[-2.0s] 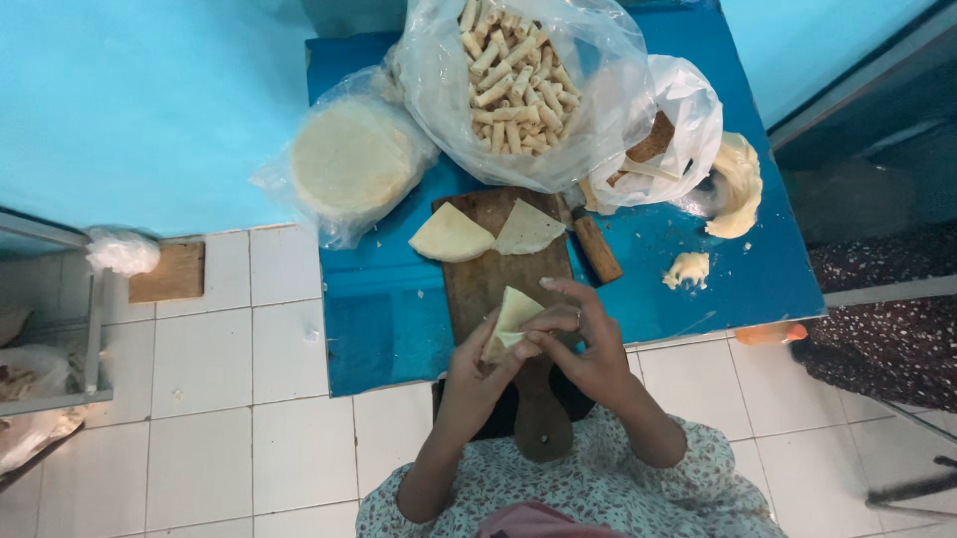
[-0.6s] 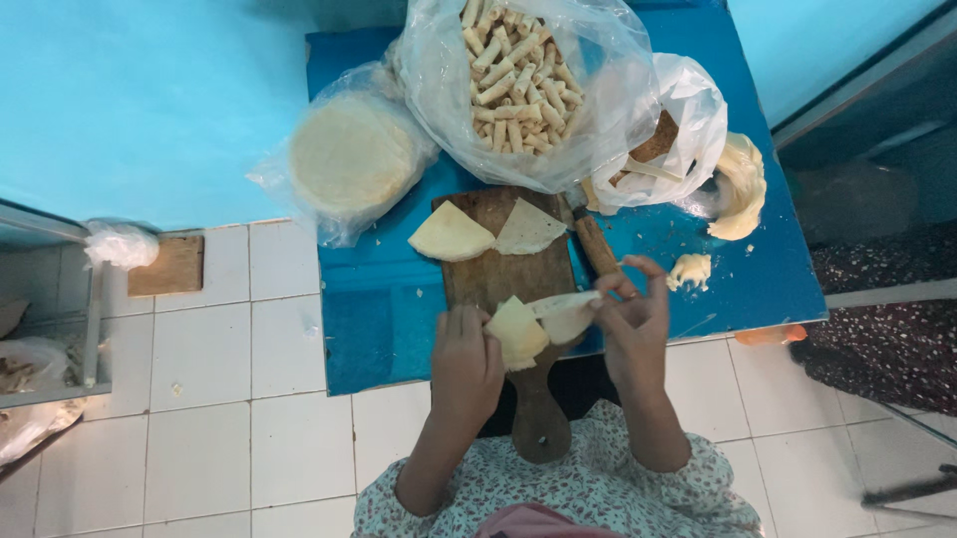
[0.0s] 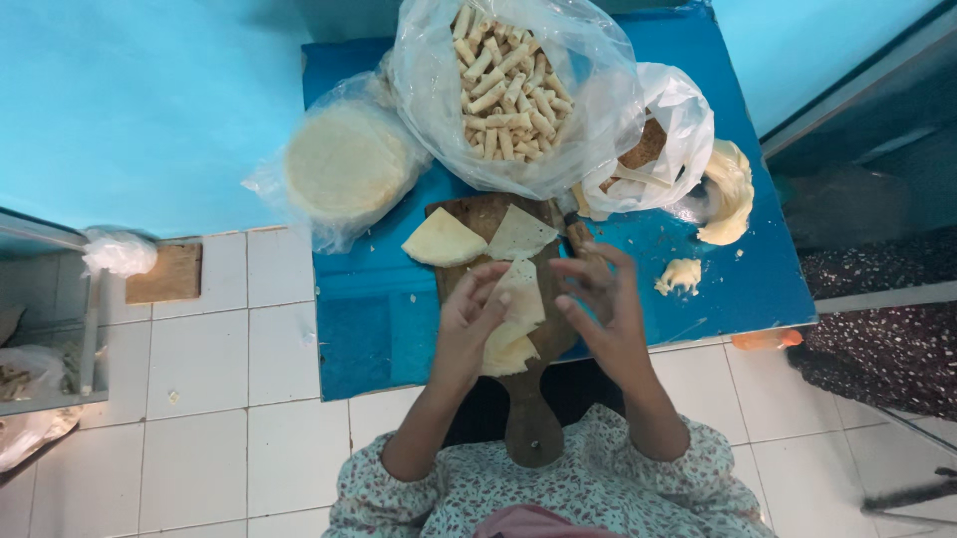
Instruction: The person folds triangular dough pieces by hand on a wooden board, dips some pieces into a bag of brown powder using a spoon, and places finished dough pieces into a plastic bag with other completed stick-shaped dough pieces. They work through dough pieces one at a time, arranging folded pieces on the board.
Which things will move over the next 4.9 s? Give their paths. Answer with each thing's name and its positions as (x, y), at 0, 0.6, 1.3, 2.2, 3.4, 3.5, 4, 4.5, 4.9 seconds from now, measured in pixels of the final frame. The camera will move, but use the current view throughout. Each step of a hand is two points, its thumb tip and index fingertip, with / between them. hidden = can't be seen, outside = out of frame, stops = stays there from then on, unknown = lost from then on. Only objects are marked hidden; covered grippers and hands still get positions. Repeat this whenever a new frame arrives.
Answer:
small stack of triangular dough sheets: (508, 351) (508, 351) (508, 351) (508, 351) (508, 351) (508, 351) (482, 344) (496, 354) (500, 351)
thin triangular dough sheet: (519, 293) (528, 255) (523, 251) stops
thin triangular dough sheet: hidden hidden hidden (513, 330) (525, 270) stops
thin triangular dough sheet: hidden hidden hidden hidden hidden hidden hidden (492, 330) (518, 310)
left hand: (508, 297)/(508, 267) (503, 268)/(508, 209) (497, 269)/(499, 206) (517, 328)/(514, 310) (498, 277)/(496, 258) (498, 284)/(495, 260) (449, 311)/(447, 303) (470, 348)/(463, 323) (483, 354)/(479, 310)
right hand: (554, 307)/(583, 257) (539, 257)/(560, 215) (536, 258)/(560, 214) (526, 339)/(530, 296) (542, 269)/(559, 227) (542, 274)/(559, 229) (489, 364)/(494, 326) (517, 315)/(528, 277) (559, 288)/(582, 260)

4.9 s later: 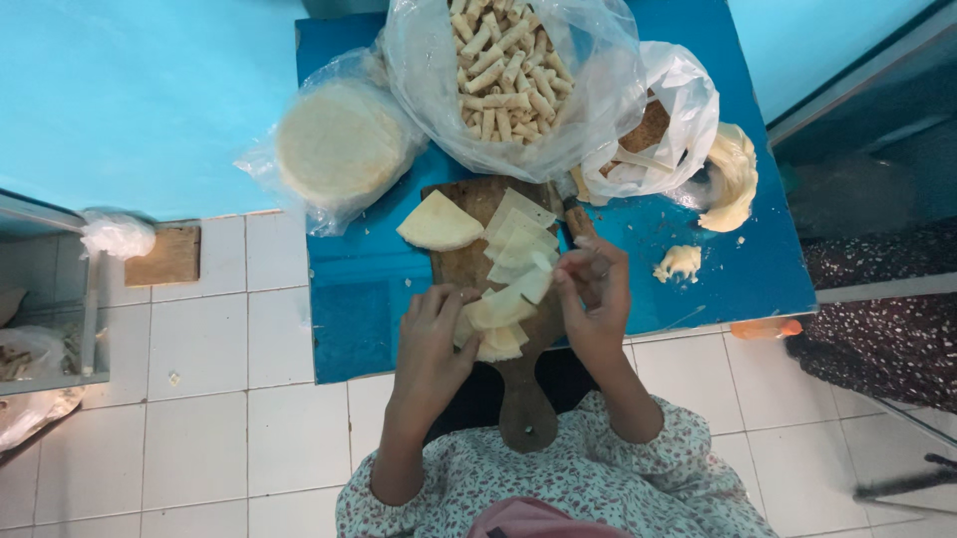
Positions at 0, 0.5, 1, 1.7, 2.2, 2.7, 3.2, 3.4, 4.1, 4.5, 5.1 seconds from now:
small stack of triangular dough sheets: (496, 336) (496, 329) (502, 338) (502, 338) (502, 338) (482, 340) (483, 313) stops
thin triangular dough sheet: (516, 296) (555, 293) (515, 346) (528, 272) (530, 270) stops
thin triangular dough sheet: hidden hidden hidden hidden hidden (493, 320) (516, 332) (543, 311) (522, 293) (545, 293) (532, 287)
left hand: (480, 339)/(477, 296) (480, 320)/(470, 304) (505, 316)/(525, 301) (505, 288)/(488, 218) (494, 287)/(482, 236) (465, 319)/(455, 311) (508, 332)/(505, 313) (516, 323)/(512, 289) (491, 309)/(515, 294) (518, 328)/(508, 274) (514, 309)/(507, 289)
right hand: (558, 274)/(581, 246) (578, 288)/(606, 262) (528, 358)/(527, 346) (544, 280)/(562, 244) (545, 282)/(563, 251) (487, 348)/(492, 302) (528, 340)/(539, 282) (549, 319)/(572, 270) (548, 318)/(583, 266) (545, 322)/(583, 255) (535, 297)/(576, 218)

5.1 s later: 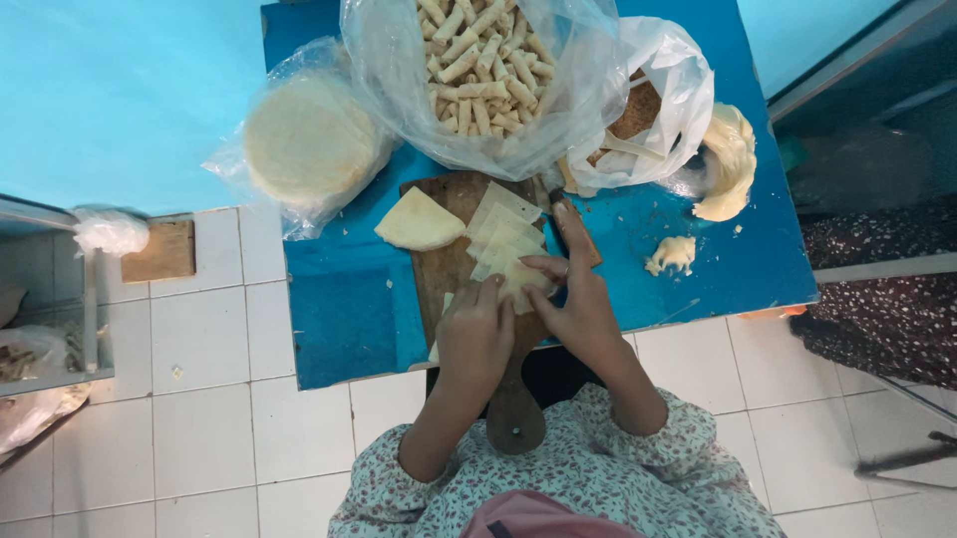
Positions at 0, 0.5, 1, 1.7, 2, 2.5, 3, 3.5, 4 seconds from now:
small stack of triangular dough sheets: (443, 317) (443, 317) (457, 337) (428, 357) (420, 337) stops
thin triangular dough sheet: hidden hidden (469, 326) (461, 332) (515, 320) (523, 309) stops
left hand: (507, 301)/(500, 281) (481, 323)/(452, 297) (453, 337)/(438, 331) (459, 331)/(449, 317) (491, 322)/(478, 302) (500, 326)/(495, 296) (496, 332)/(487, 309) (504, 336)/(498, 315) (521, 345)/(515, 319)
right hand: (528, 288)/(567, 207) (527, 291)/(555, 225) (493, 329)/(496, 272) (503, 325)/(506, 270) (536, 314)/(554, 257) (542, 307)/(565, 260) (659, 300)/(657, 267) (671, 306)/(656, 270) (612, 314)/(579, 289)

